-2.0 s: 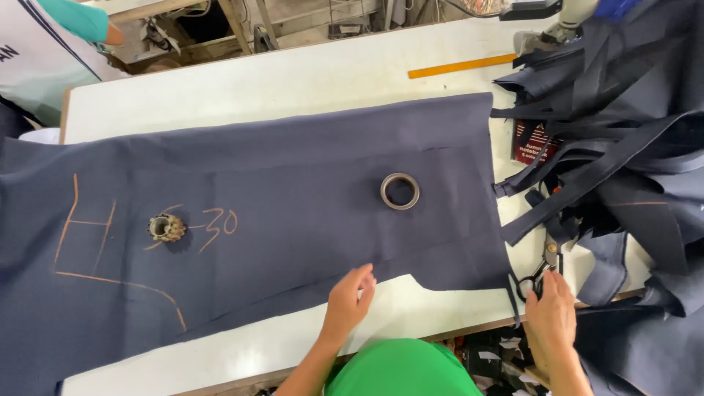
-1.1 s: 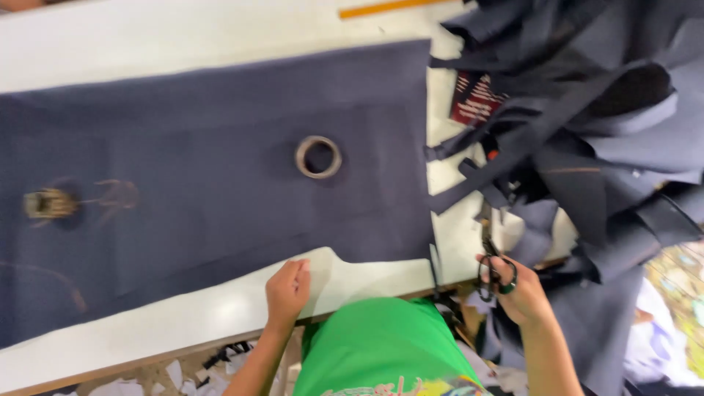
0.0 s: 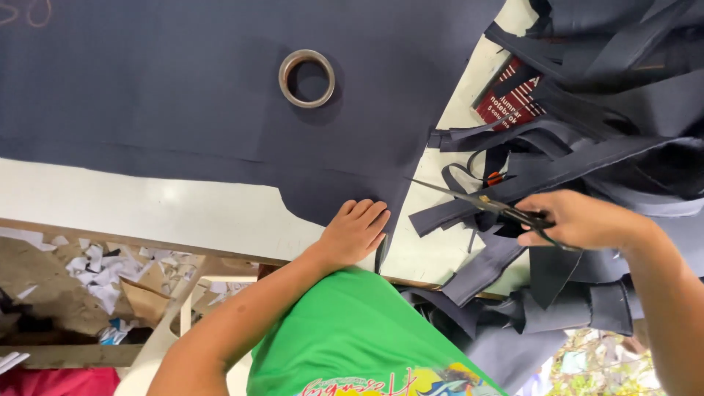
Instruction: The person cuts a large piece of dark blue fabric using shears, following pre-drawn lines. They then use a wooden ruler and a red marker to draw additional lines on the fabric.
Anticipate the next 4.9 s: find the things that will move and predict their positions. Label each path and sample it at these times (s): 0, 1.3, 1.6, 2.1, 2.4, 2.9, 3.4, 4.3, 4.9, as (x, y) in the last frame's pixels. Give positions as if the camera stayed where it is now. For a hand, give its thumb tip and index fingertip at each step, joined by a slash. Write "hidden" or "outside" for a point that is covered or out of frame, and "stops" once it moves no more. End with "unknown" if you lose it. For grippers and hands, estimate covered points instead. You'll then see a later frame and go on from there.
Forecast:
black-handled tailor's shears: (495, 207) (468, 197) (441, 190) (416, 185) (391, 180) (376, 175) (344, 173) (316, 169) (271, 162)
left hand: (383, 233)/(386, 214) (381, 221)/(388, 217) (380, 220)/(385, 219) (381, 229)/(385, 221) (382, 231)/(387, 222) (321, 223)/(321, 211) (310, 223)/(311, 215) (251, 208)/(248, 187) (248, 208)/(246, 190)
right hand: (519, 241)/(514, 220) (488, 222)/(489, 216) (458, 215)/(474, 209) (436, 211)/(433, 202) (409, 208)/(409, 199) (391, 204)/(387, 191) (356, 201)/(355, 192) (327, 196)/(329, 190) (273, 191)/(283, 182)

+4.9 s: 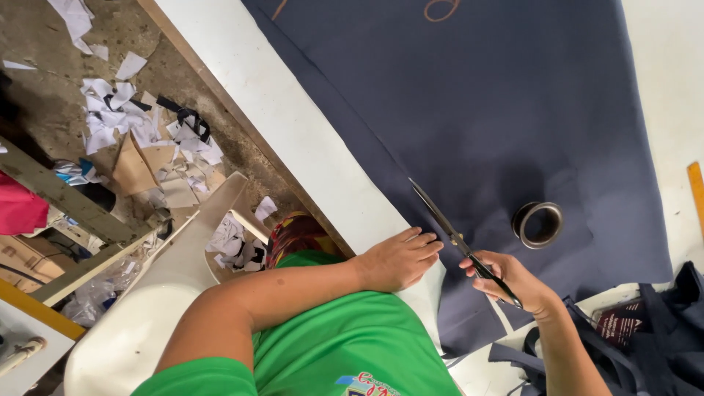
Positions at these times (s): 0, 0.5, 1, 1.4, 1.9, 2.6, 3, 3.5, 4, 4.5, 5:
black-handled tailor's shears: (462, 243) (440, 213) (417, 184) (420, 184) (403, 159) (364, 106) (336, 73) (315, 52) (439, 229) (469, 357) outside
long tapered dark blue fabric offcut: hidden hidden hidden (423, 234) (412, 208) (399, 193) (395, 185) (394, 184) (372, 205) (481, 285) outside
left hand: (427, 267)/(438, 255) (428, 270)/(441, 253) (427, 267)/(434, 254) (391, 213)/(398, 197) (382, 206)/(390, 191) (383, 202)/(388, 193) (386, 203)/(390, 195) (388, 201)/(390, 194) (365, 215)/(380, 198) (469, 227)/(471, 227) outside
right hand: (468, 281)/(462, 268) (447, 249)/(440, 237) (423, 217)/(423, 216) (424, 218)/(425, 215) (409, 194)/(411, 190) (371, 138)/(376, 139) (342, 103)/(345, 111) (324, 91)/(335, 97) (429, 273)/(429, 259) (449, 374)/(440, 367) outside/(441, 395)

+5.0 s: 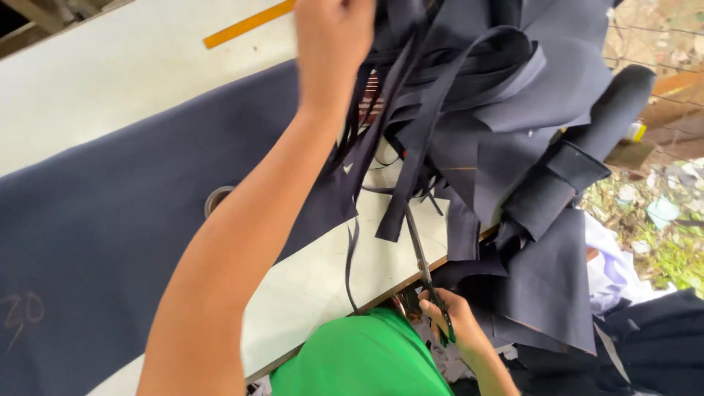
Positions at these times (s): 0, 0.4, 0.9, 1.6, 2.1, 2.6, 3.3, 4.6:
black-handled tailor's shears: (426, 273) (417, 286) (386, 272) (377, 258) (364, 232) (355, 210) (342, 185) (358, 118)
left hand: (337, 39)/(338, 56) (420, 89)/(415, 73) (316, 196)/(313, 172) (319, 199)/(315, 173) (320, 199)/(315, 172) (318, 198)/(314, 170) (319, 199)/(311, 170) (317, 199)/(305, 170)
right hand: (420, 302)/(418, 301) (412, 316)/(409, 314) (384, 299)/(386, 303) (375, 290)/(379, 286) (359, 261)/(366, 257) (350, 239)/(358, 236) (339, 209)/(347, 215) (381, 128)/(381, 126)

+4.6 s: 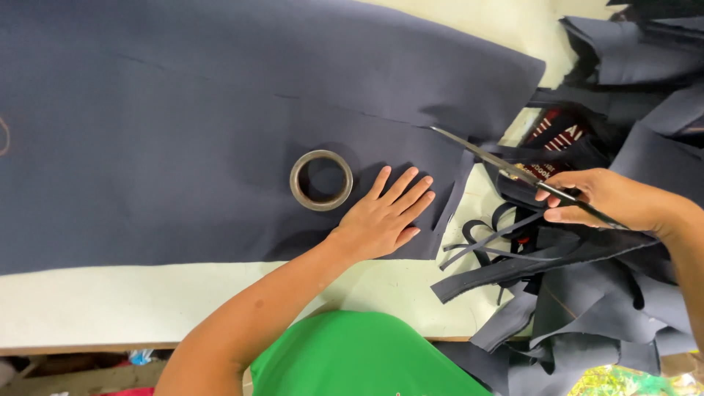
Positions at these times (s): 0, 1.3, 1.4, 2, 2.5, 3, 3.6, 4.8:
black-handled tailor's shears: (525, 177) (473, 142) (461, 138) (407, 117) (402, 120) (391, 122) (342, 110) (239, 86)
left hand: (419, 229)/(433, 193) (422, 228)/(436, 191) (422, 229)/(436, 191) (424, 228)/(437, 190) (381, 233)/(396, 221) (272, 172)/(276, 151) (262, 166)/(273, 150) (275, 186)/(274, 151)
right hand: (546, 216)/(540, 206) (497, 176)/(505, 174) (487, 176)/(482, 166) (432, 154)/(433, 142) (427, 161)/(428, 140) (416, 165)/(414, 128) (354, 150)/(370, 115) (255, 124)/(275, 122)

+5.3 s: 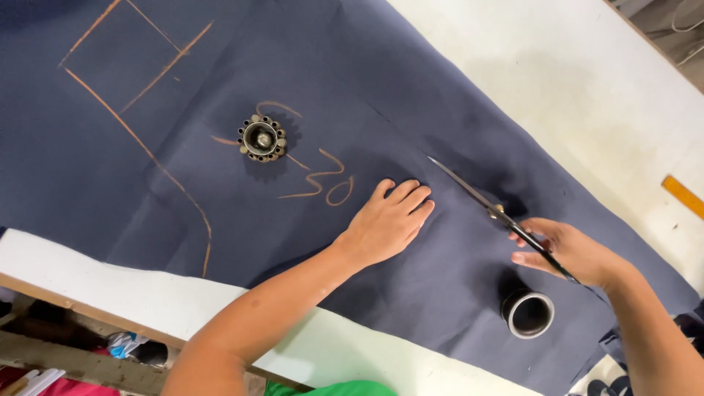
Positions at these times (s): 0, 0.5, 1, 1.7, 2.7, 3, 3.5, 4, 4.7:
black-handled tailor's shears: (503, 217) (481, 197) (451, 173) (420, 146) (409, 157) (408, 148) (389, 130) (381, 120) (361, 92)
left hand: (421, 213)/(427, 206) (419, 213)/(424, 204) (417, 217)/(416, 208) (421, 218)/(419, 211) (256, 83)/(280, 69) (276, 94)/(287, 66) (276, 91)/(288, 62) (277, 94)/(289, 62) (233, 33)/outside
right hand: (513, 256)/(514, 246) (491, 235)/(490, 226) (456, 208)/(458, 208) (428, 186)/(435, 183) (406, 192)/(424, 201) (407, 185)/(421, 191) (387, 164)/(397, 172) (381, 155)/(393, 160) (358, 126)/(372, 132)

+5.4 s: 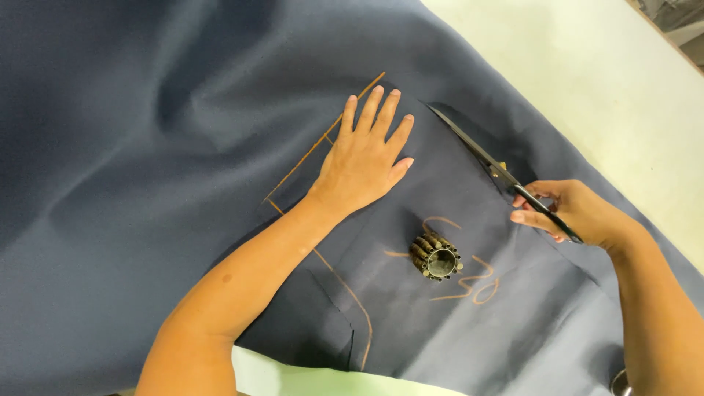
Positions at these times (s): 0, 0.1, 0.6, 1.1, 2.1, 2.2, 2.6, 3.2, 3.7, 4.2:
black-handled tailor's shears: (505, 176) (504, 171) (488, 152) (473, 138) outside outside outside outside outside outside
left hand: (411, 159)/(409, 117) (411, 159)/(408, 115) (410, 158)/(406, 114) (410, 159)/(405, 116) (366, 330)/(380, 315) (347, 356)/(358, 342) (309, 360)/(323, 345) (303, 345)/(324, 332) stops
right hand: (510, 217)/(517, 216) (513, 214)/(511, 205) (496, 193)/(496, 191) (479, 179)/(487, 176) outside outside outside outside outside outside

